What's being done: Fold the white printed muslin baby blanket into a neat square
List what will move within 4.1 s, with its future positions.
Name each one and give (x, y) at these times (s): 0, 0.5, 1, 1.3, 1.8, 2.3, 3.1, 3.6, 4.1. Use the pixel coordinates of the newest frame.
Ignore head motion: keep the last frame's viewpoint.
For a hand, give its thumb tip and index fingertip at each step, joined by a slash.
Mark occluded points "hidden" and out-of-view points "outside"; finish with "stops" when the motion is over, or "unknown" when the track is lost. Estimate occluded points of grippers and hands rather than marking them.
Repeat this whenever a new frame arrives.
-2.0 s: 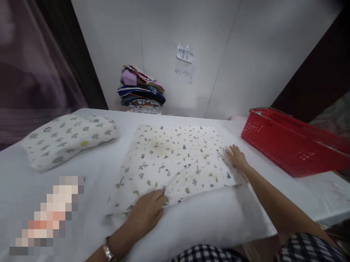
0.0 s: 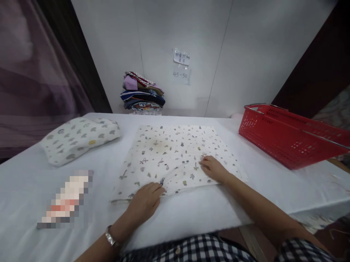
left hand: (156, 195)/(164, 192) (156, 196)/(164, 194) (156, 195)/(164, 193) (157, 196)/(164, 194) (157, 191)/(164, 188) (159, 186)/(164, 182) (184, 185)/(182, 188) (182, 181)/(181, 186) (179, 184)/(182, 184)
right hand: (203, 166)/(199, 165) (191, 169)/(187, 162) (240, 172)/(239, 165) (199, 179)/(194, 167) (208, 189)/(200, 179) (225, 179)/(215, 169) (219, 181)/(214, 180) (220, 177)/(217, 177) (218, 184)/(212, 178)

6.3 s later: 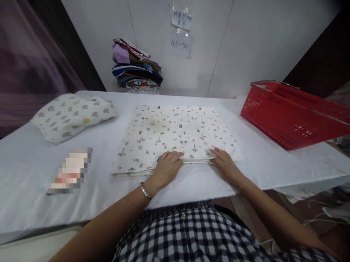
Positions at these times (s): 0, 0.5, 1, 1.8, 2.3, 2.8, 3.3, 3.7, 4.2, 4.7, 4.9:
white printed muslin baby blanket: (177, 132) (177, 131) (175, 131) (172, 132) (174, 135) (174, 135) (172, 134) (171, 129) stops
right hand: (217, 162)/(212, 162) (217, 164)/(212, 164) (203, 148)/(199, 147) (182, 129)/(183, 125) (178, 117)/(181, 113) (170, 113)/(174, 109) (164, 115)/(166, 111) (207, 129)/(209, 125) (227, 135)/(228, 131) (241, 161)/(235, 153) (240, 158)/(234, 154)

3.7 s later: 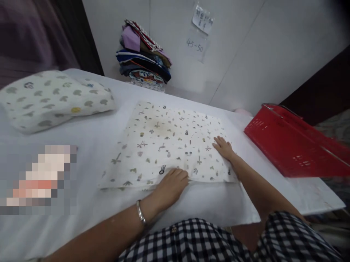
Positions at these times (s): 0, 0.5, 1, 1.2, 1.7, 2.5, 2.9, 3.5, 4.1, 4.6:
left hand: (186, 184)/(186, 186) (187, 183)/(186, 185) (188, 183)/(187, 184) (189, 183)/(187, 184) (193, 183)/(188, 185) (182, 165)/(187, 166) (183, 175)/(188, 174) (187, 178)/(188, 178) (185, 177)/(188, 178) (188, 182)/(190, 178)
right hand: (214, 143)/(215, 138) (234, 153)/(234, 148) (247, 185)/(240, 174) (246, 181)/(239, 175) (247, 174)/(241, 170) (252, 164)/(248, 160) (248, 176)/(247, 175) (246, 176)/(250, 181) (245, 176)/(251, 182) (249, 174)/(254, 179)

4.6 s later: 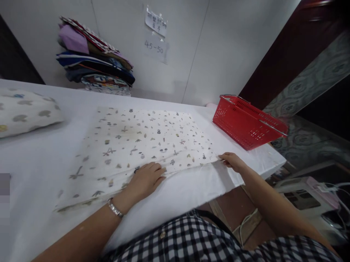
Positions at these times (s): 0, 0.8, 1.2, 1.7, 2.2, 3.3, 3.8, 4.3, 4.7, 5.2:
white printed muslin baby blanket: (144, 139) (144, 138) (144, 138) (143, 138) (143, 138) (144, 138) (148, 140) (151, 141) (157, 143) (158, 140)
left hand: (163, 176)/(165, 173) (164, 178)/(165, 172) (164, 177)/(165, 173) (164, 176)/(165, 173) (163, 176)/(165, 173) (164, 177)/(165, 173) (163, 177)/(164, 175) (158, 146)/(156, 139) (153, 143)/(152, 133) (158, 144)/(161, 135)

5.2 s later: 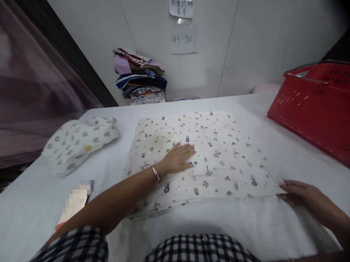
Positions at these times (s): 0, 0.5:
left hand: (189, 157)/(192, 145) (194, 162)/(197, 150)

